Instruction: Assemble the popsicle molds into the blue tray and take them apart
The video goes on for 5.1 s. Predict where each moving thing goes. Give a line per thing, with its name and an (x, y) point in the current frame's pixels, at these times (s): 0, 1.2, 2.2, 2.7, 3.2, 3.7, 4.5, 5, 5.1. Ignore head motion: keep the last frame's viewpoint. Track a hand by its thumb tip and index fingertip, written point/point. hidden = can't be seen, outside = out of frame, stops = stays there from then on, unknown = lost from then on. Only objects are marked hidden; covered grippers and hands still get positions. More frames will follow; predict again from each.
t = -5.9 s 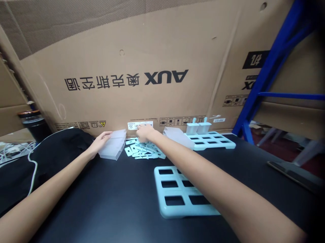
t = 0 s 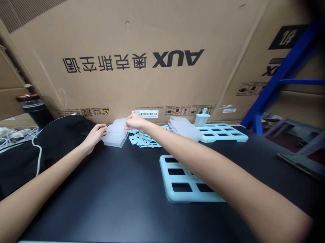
translucent popsicle mold cup: (201, 121) (201, 121) (201, 121) (201, 119) (205, 114) (168, 115) (133, 123) (110, 119) (108, 116)
blue popsicle stick lid: (204, 114) (204, 114) (204, 114) (203, 113) (207, 108) (165, 114) (133, 131) hidden hidden
left hand: (108, 127)/(107, 126) (117, 126)/(105, 118) (110, 126)/(108, 127) (101, 123)/(103, 126) (100, 123)/(102, 125) (99, 123)/(101, 125) (103, 125)/(103, 126) (117, 131)/(105, 121) (113, 127)/(103, 119)
right hand: (126, 127)/(126, 124) (187, 107)/(187, 109) (142, 131)/(139, 130) (193, 120)/(202, 121) (198, 116)/(207, 113) (170, 116)/(167, 113) (130, 127)/(131, 121) (115, 113)/(118, 126) (116, 116)/(118, 128)

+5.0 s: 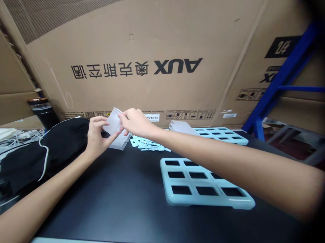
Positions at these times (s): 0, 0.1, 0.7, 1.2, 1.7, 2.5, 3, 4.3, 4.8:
translucent popsicle mold cup: (114, 122) (112, 119) (115, 137) (116, 137) (116, 137) (116, 137) (116, 137) hidden hidden
stack of translucent mold cups: (182, 128) (182, 128) (182, 128) (182, 128) (182, 128) (182, 128) (182, 128) (187, 136) (188, 136)
left hand: (120, 133)/(109, 124) (116, 130)/(107, 122) (110, 146)/(109, 137) (112, 145)/(112, 132) (111, 144)/(109, 123) (113, 148)/(113, 126) (115, 150)/(113, 124) (120, 149)/(116, 126) (119, 148)/(116, 126)
right hand: (119, 117)/(121, 129) (119, 119)/(121, 130) (156, 104)/(158, 109) (206, 122)/(207, 125) (217, 135)/(220, 138) (213, 135)/(216, 137) (196, 142)/(199, 123) (189, 149)/(192, 124) (189, 149)/(192, 125)

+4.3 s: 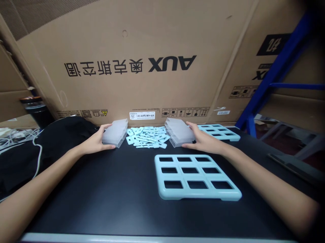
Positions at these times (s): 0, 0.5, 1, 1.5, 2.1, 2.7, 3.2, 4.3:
stack of translucent mold cups: (115, 133) (115, 133) (116, 133) (122, 133) (133, 133) (133, 134) (135, 134) (125, 134)
stack of translucent mold cups: (179, 132) (179, 132) (179, 132) (176, 133) (166, 134) (161, 136) (158, 136) (157, 137)
left hand: (115, 146)/(112, 124) (115, 146)/(112, 124) (116, 146)/(114, 124) (125, 146)/(122, 125) (137, 144)/(134, 128) (123, 122)/(117, 118) (131, 132)/(126, 121) (116, 147)/(126, 135)
right hand: (183, 145)/(186, 121) (183, 145)/(186, 122) (182, 144)/(185, 121) (178, 146)/(178, 123) (169, 143)/(166, 132) (173, 120)/(178, 115) (158, 128)/(163, 120) (160, 144)/(157, 131)

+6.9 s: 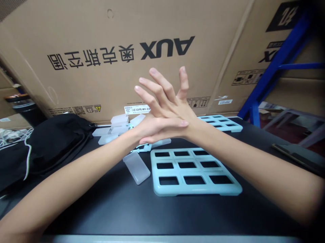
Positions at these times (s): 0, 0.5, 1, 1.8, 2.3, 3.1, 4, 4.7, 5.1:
translucent popsicle mold cup: (137, 168) (137, 168) (137, 168) (126, 166) (99, 129) (105, 159) (102, 153) stops
translucent popsicle mold cup: (160, 142) (160, 142) (160, 142) (174, 137) (186, 125) (193, 134) (195, 128) (195, 135) (192, 141)
blue popsicle stick lid: hidden hidden hidden hidden (169, 146) (169, 146) (171, 147) (181, 150) (181, 151)
left hand: (238, 100)/(236, 77) (237, 112)/(236, 101) (148, 148)/(138, 150) (126, 175)/(132, 156) (107, 132)/(102, 127) (104, 167)/(111, 155) (173, 144)/(166, 144) (178, 155)/(176, 143) (178, 155)/(174, 142)
right hand: (140, 145)/(131, 87) (138, 143)/(131, 88) (165, 140)/(165, 136) (179, 144)/(174, 133) (184, 123)/(194, 126) (189, 142)/(190, 137) (192, 133)/(186, 128) (191, 139)/(180, 129) (188, 144)/(175, 137)

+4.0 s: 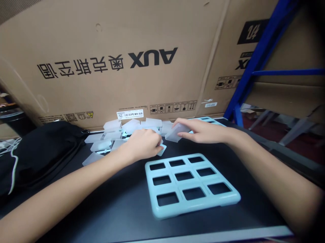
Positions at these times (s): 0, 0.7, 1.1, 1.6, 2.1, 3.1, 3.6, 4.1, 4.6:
translucent popsicle mold cup: (177, 132) (176, 139) (173, 145) (171, 146) (174, 140) (180, 127) (173, 124) (165, 142) (164, 148)
blue popsicle stick lid: (161, 150) (171, 152) (171, 153) hidden hidden hidden hidden hidden hidden
blue popsicle stick lid: hidden hidden hidden hidden (142, 152) (168, 131) (163, 129) (166, 129) (177, 132)
left hand: (162, 148)/(157, 147) (168, 157)/(166, 146) (168, 158)/(164, 146) (165, 154)/(163, 145) (139, 151)/(142, 149) (158, 132)/(163, 132) (157, 132)/(159, 129) (163, 129)/(157, 122) (154, 206)/(153, 182)
right hand: (179, 136)/(174, 132) (179, 142)/(169, 133) (176, 147)/(164, 141) (175, 149)/(171, 145) (176, 142)/(175, 137) (180, 129)/(179, 122) (177, 123)/(178, 115) (168, 142)/(169, 130) (174, 140)/(177, 129)

